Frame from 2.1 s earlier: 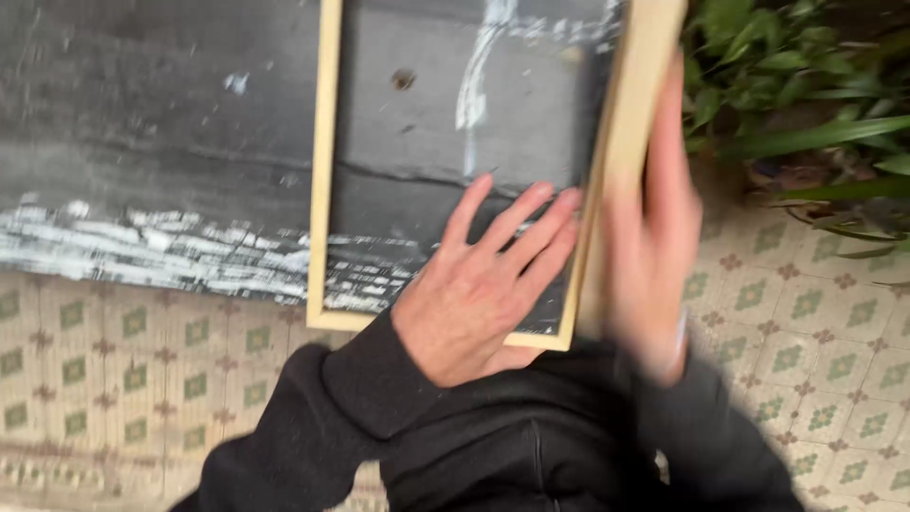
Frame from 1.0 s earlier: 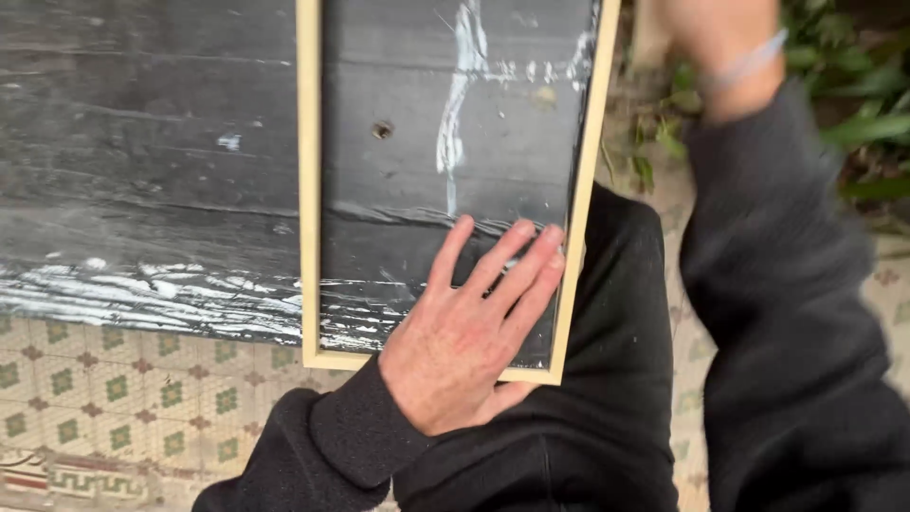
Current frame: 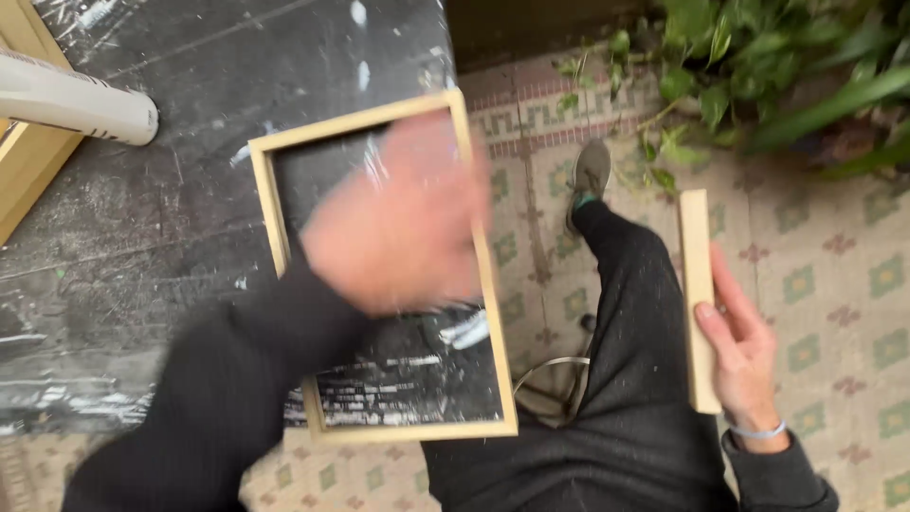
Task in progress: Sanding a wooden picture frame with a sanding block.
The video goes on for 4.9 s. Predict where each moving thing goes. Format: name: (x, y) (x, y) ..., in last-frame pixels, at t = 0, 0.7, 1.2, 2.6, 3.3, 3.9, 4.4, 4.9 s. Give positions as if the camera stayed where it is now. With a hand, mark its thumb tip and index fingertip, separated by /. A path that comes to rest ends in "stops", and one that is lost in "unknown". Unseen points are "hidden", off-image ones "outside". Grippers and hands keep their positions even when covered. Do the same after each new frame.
wooden picture frame: (387, 273) (400, 223) (426, 216) (490, 267) (388, 244) (363, 279) (362, 281) (349, 286)
wooden sanding block: (698, 302) (726, 279) (705, 278) (716, 307) (584, 381) (590, 386) (540, 231) (517, 180)
left hand: (483, 261)/(476, 195) (491, 407)/(507, 296) (523, 378)/(513, 298) (331, 189)/(320, 167) (237, 288)/(225, 284) (512, 381)/(523, 316) (521, 377)/(518, 302) (514, 375)/(505, 305)
right hand: (699, 306)/(716, 254) (725, 298)/(746, 242) (708, 296)/(721, 246) (742, 323)/(746, 261) (591, 410)/(603, 336) (599, 408)/(607, 329) (536, 220)/(549, 150) (514, 169)/(513, 127)

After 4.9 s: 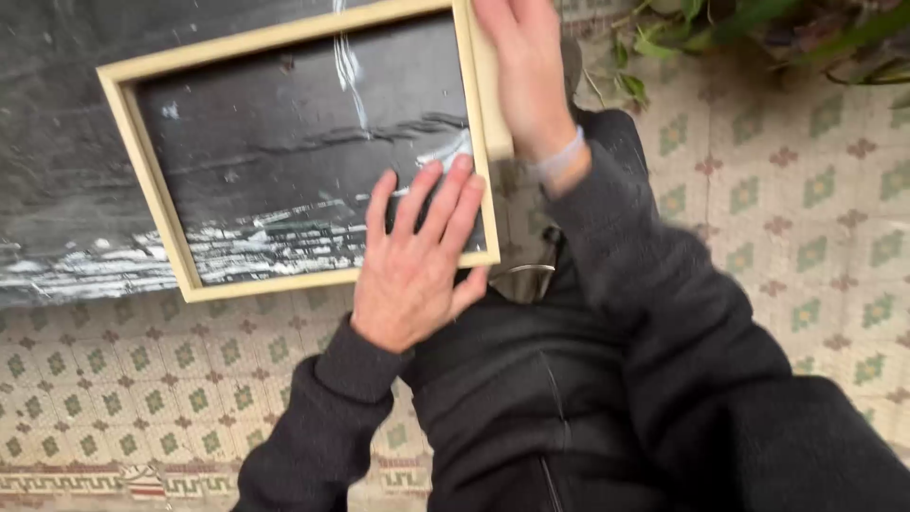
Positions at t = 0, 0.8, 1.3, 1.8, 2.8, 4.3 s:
wooden picture frame: (310, 154) (317, 178) (311, 178) (313, 166) (355, 148) (336, 181)
wooden sanding block: (488, 57) (487, 56) (489, 77) (507, 224) (510, 188) (492, 35)
left hand: (483, 262)/(474, 177) (494, 286)/(471, 174) (490, 291)/(465, 172) (494, 278)/(468, 161) (508, 285)/(469, 172) (484, 288)/(478, 157)
right hand: (485, 32)/(485, 2) (488, 87)/outside (501, 52)/outside (501, 239)/(522, 150) (515, 227)/(517, 137) (490, 40)/outside

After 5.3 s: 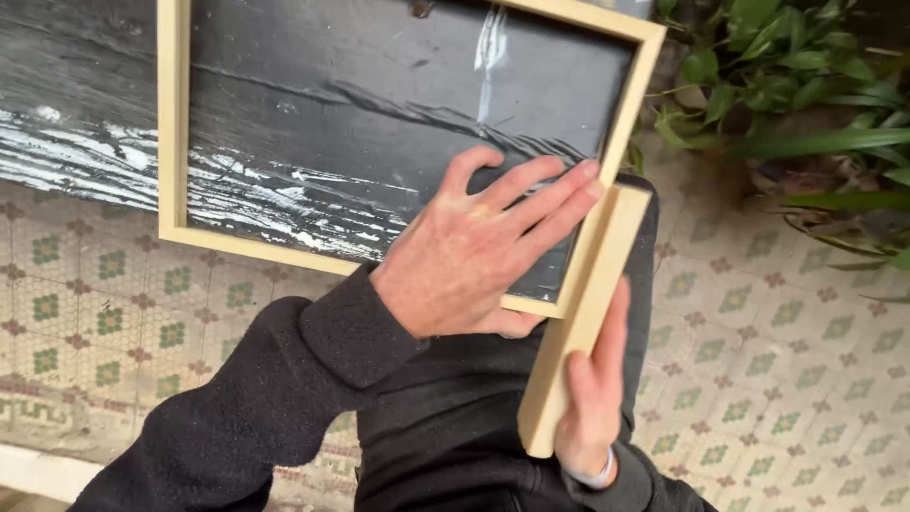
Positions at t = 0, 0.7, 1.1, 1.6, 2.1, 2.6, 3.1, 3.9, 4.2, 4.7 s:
wooden picture frame: (395, 131) (394, 130) (413, 136) (493, 115) (510, 111) (493, 123) (470, 129) (414, 131) (413, 128) (405, 128)
wooden sanding block: (584, 321) (646, 157) (649, 68) (619, 151) (619, 235) (577, 329) (725, 138) (675, 80) (649, 156) (658, 88)
left hand: (541, 334)/(588, 183) (527, 343)/(590, 188) (537, 332)/(594, 186) (549, 319)/(593, 170) (558, 298)/(589, 159) (556, 316)/(586, 181) (544, 323)/(575, 192) (528, 321)/(578, 224) (543, 316)/(576, 225) (540, 312)/(572, 225)
right hand: (589, 327)/(633, 233) (637, 162)/(687, 90) (675, 76)/(723, 10) (601, 186)/(661, 111) (604, 282)/(647, 196) (576, 339)/(609, 263) (737, 176)/(764, 100) (679, 76)/outside (637, 165)/(707, 74) (648, 97)/(705, 6)

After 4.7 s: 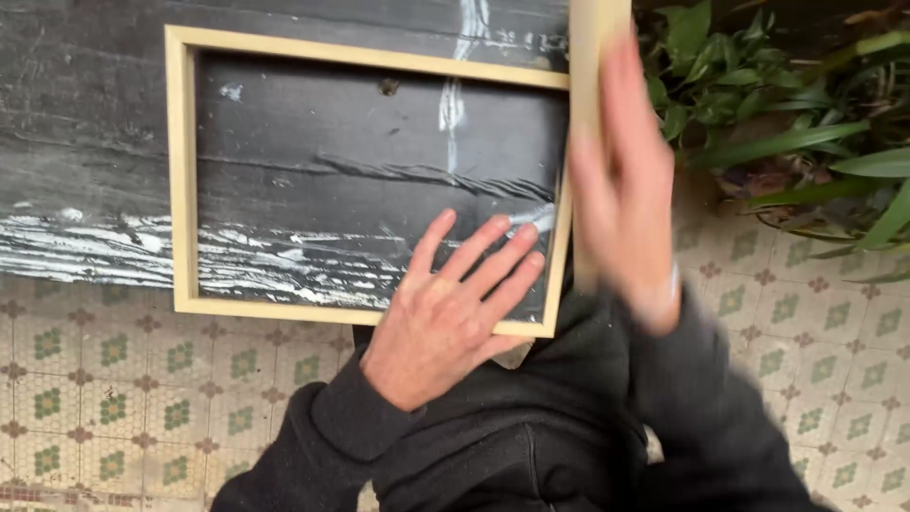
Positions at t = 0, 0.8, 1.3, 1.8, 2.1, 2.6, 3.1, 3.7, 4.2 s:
wooden picture frame: (370, 185) (377, 188) (365, 195) (369, 191) (370, 182) (376, 250) (388, 207) (379, 206) (377, 208)
wooden sanding block: (591, 121) (599, 197) (584, 156) (588, 102) (701, 129) (642, 340) (662, 327) (638, 151) (658, 265)
left hand: (521, 339)/(536, 254) (532, 351)/(534, 259) (525, 351)/(532, 259) (518, 352)/(529, 265) (512, 353)/(536, 252) (362, 174)/(367, 72) (581, 158)/(559, 84) (461, 108)/(474, 75) (469, 100)/(485, 67)
right hand: (585, 129)/(617, 47) (591, 204)/(626, 135) (583, 157)/(626, 88) (597, 114)/(616, 38) (705, 146)/(749, 74) (655, 325)/(670, 283) (674, 321)/(686, 269) (630, 191)/(662, 108) (646, 277)/(653, 216)

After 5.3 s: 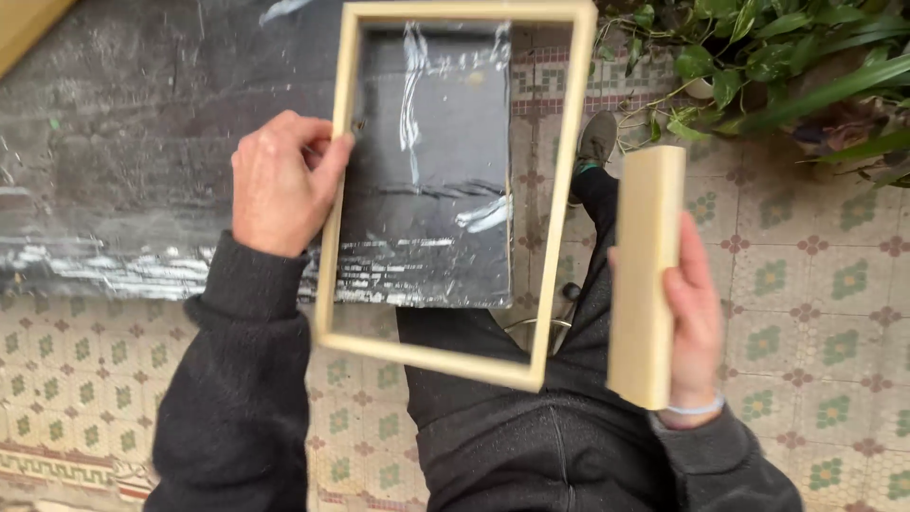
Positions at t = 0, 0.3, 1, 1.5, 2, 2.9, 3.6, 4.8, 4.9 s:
wooden picture frame: (449, 185) (434, 152) (418, 160) (408, 160) (407, 152) (398, 157) (416, 176) (414, 160) (417, 163)
wooden sanding block: (644, 277) (565, 301) (564, 274) (529, 200) (506, 138) (506, 142) (545, 270) (523, 300) (535, 195)
left hand: (349, 140)/(334, 140) (326, 120)/(312, 132) (506, 313)/(520, 278) (506, 315)/(507, 237) (497, 311)/(502, 227) (502, 314)/(496, 223) (533, 343)/(510, 232) (522, 348)/(506, 238) (522, 337)/(506, 224)
right hand: (675, 270)/(684, 209) (566, 305)/(585, 241) (568, 282)/(584, 224) (527, 191)/(551, 128) (518, 87)/(516, 87) (513, 111)/(512, 91) (565, 244)/(562, 182) (537, 171)/(554, 104) (528, 191)/(555, 120)

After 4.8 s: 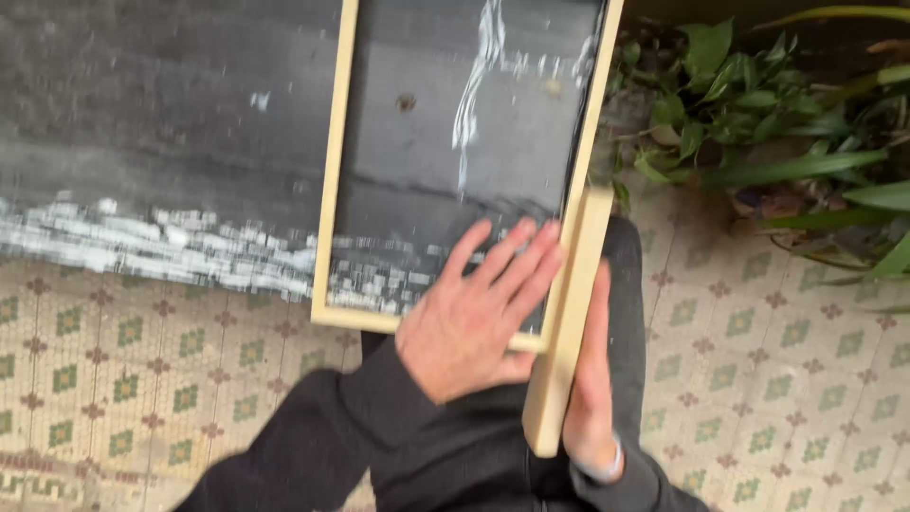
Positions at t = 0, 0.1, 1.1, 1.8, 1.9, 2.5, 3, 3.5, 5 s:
wooden picture frame: (464, 149) (464, 153) (447, 160) (451, 159) (446, 164) (438, 161) (472, 175) (477, 178) (476, 164)
wooden sanding block: (567, 321) (597, 213) (616, 77) (621, 169) (606, 263) (658, 24) outside (638, 98) outside
left hand: (547, 368)/(559, 254) (549, 357)/(559, 238) (532, 371)/(546, 266) (538, 369)/(530, 272) (537, 369)/(528, 274) (529, 372)/(523, 277) (548, 383)/(573, 262) (547, 364)/(575, 256) (551, 372)/(573, 255)
right hand: (614, 190)/(634, 122) (597, 209)/(629, 139) (609, 87)/(651, 11) (617, 186)/(635, 110) (605, 284)/(621, 222) outside outside (633, 100)/(668, 42) outside

